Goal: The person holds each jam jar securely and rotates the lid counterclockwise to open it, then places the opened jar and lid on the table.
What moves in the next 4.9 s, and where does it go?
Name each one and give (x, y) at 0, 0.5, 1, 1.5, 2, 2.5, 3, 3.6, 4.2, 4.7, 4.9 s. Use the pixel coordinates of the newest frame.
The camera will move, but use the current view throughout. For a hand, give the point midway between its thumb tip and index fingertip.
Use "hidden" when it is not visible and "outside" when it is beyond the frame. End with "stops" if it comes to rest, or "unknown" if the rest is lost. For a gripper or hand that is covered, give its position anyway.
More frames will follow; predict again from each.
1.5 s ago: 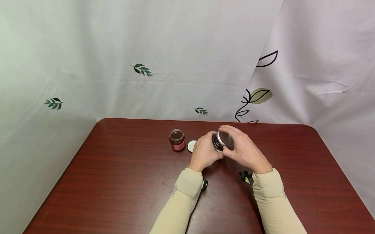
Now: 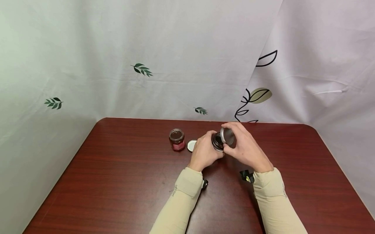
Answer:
silver jar lid with jam-stained underside: (228, 136) (229, 135) (230, 135) (232, 134) (234, 135) (237, 138) (238, 140) (238, 142) (237, 144) stops
right hand: (222, 137) (225, 135) (226, 135) (230, 135) (233, 135) (236, 138) (238, 140) (237, 141) (236, 143) (235, 146) (235, 147)

